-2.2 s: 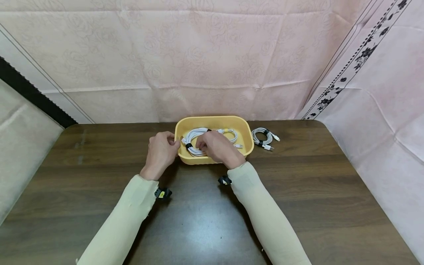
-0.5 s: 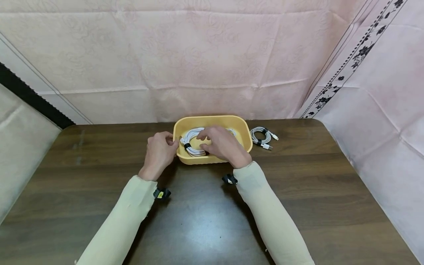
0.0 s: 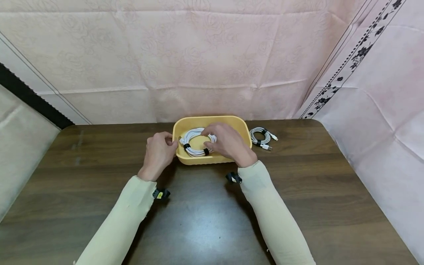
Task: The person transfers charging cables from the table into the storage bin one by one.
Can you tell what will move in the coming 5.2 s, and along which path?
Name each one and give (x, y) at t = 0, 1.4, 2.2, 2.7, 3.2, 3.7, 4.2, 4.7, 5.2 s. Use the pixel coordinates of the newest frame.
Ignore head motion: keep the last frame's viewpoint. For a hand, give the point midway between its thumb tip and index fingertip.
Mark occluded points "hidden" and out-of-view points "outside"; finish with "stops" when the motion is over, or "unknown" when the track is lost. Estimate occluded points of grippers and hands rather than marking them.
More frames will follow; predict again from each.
right hand: (201, 141) (216, 132) (224, 128) (228, 128) (236, 126) (241, 124) (244, 124) (249, 123) (252, 126)

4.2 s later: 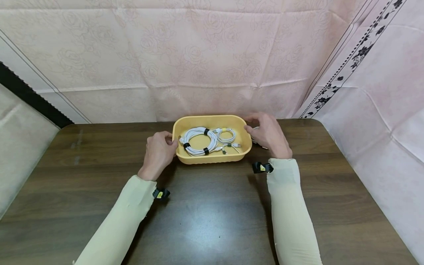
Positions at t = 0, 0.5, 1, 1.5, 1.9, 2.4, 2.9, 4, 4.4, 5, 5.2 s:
right hand: (244, 124) (249, 122) (252, 125) (253, 127) (253, 130) (253, 134) stops

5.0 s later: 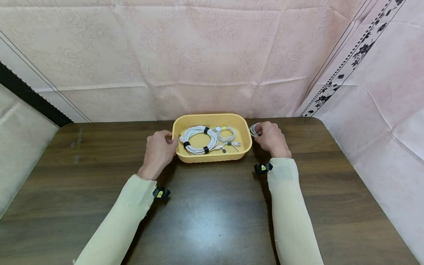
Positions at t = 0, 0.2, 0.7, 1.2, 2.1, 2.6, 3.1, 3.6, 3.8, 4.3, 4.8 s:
small grey-white coiled cable: (259, 130) (259, 130) (259, 128) (259, 125) (259, 122) (258, 120) (255, 119) (251, 118) (249, 118) (245, 118) (242, 117)
right hand: (253, 136) (253, 135) (255, 133) (256, 131) (256, 127) (255, 125) (251, 124) (246, 124) (244, 124) (241, 125) (237, 125)

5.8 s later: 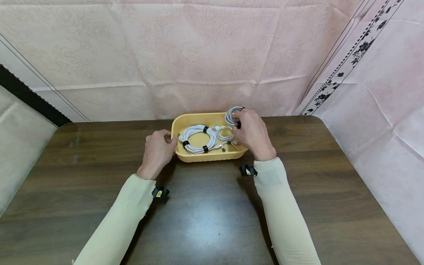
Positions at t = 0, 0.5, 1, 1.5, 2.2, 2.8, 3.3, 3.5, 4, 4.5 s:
small grey-white coiled cable: (235, 116) (231, 118) (227, 119) (223, 120) (218, 120) (212, 123) (207, 126) (205, 126) (202, 129) (199, 132)
right hand: (231, 123) (228, 125) (225, 128) (220, 127) (218, 129) (210, 130) (206, 132) (205, 132) (202, 136) (200, 139)

